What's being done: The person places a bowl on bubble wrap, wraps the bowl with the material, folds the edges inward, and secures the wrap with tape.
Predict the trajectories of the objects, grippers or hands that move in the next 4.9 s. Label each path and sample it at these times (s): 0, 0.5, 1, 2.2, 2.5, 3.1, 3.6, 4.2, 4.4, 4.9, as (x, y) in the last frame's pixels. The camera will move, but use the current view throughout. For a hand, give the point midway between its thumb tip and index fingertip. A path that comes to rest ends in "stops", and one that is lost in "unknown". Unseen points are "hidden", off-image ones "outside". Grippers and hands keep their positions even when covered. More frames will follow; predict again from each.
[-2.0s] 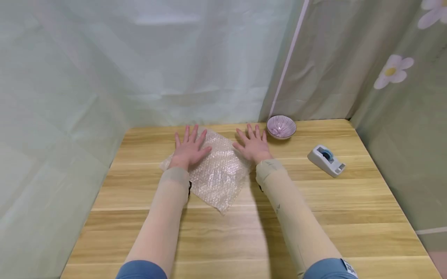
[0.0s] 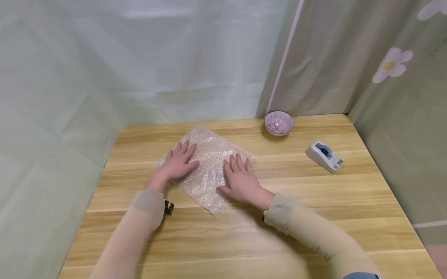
clear bubble wrap sheet: (205, 166) (208, 165) (220, 168) (244, 176) stops
left hand: (189, 153) (190, 156) (193, 168) (221, 184) (218, 188) unknown
right hand: (213, 175) (216, 178) (233, 177) (263, 181) (264, 184) (265, 183) (263, 178) (263, 178) unknown

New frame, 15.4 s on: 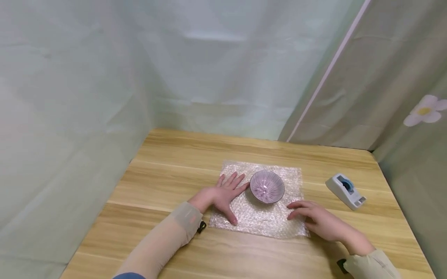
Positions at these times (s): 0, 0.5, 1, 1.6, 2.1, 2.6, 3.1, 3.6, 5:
right hand: (292, 222) (291, 221) (290, 220) (288, 213) (284, 206) (280, 196) (273, 189) (267, 185) (262, 193)

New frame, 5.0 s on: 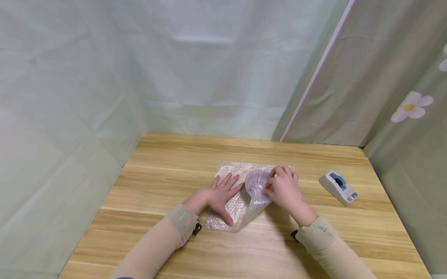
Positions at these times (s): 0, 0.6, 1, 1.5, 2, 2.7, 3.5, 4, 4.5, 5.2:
right hand: (257, 192) (257, 190) (255, 179) (255, 177) (256, 175) (257, 175) (257, 174) (258, 173) (287, 158) (283, 166)

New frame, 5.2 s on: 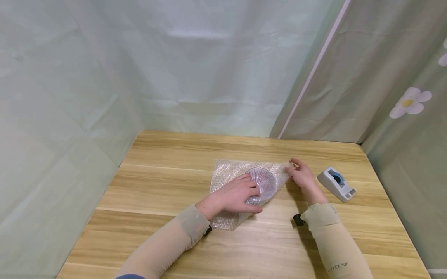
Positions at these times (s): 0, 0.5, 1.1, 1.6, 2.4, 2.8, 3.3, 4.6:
right hand: (281, 164) (281, 166) (281, 161) (281, 161) (272, 167) (266, 171) (260, 176) (255, 188)

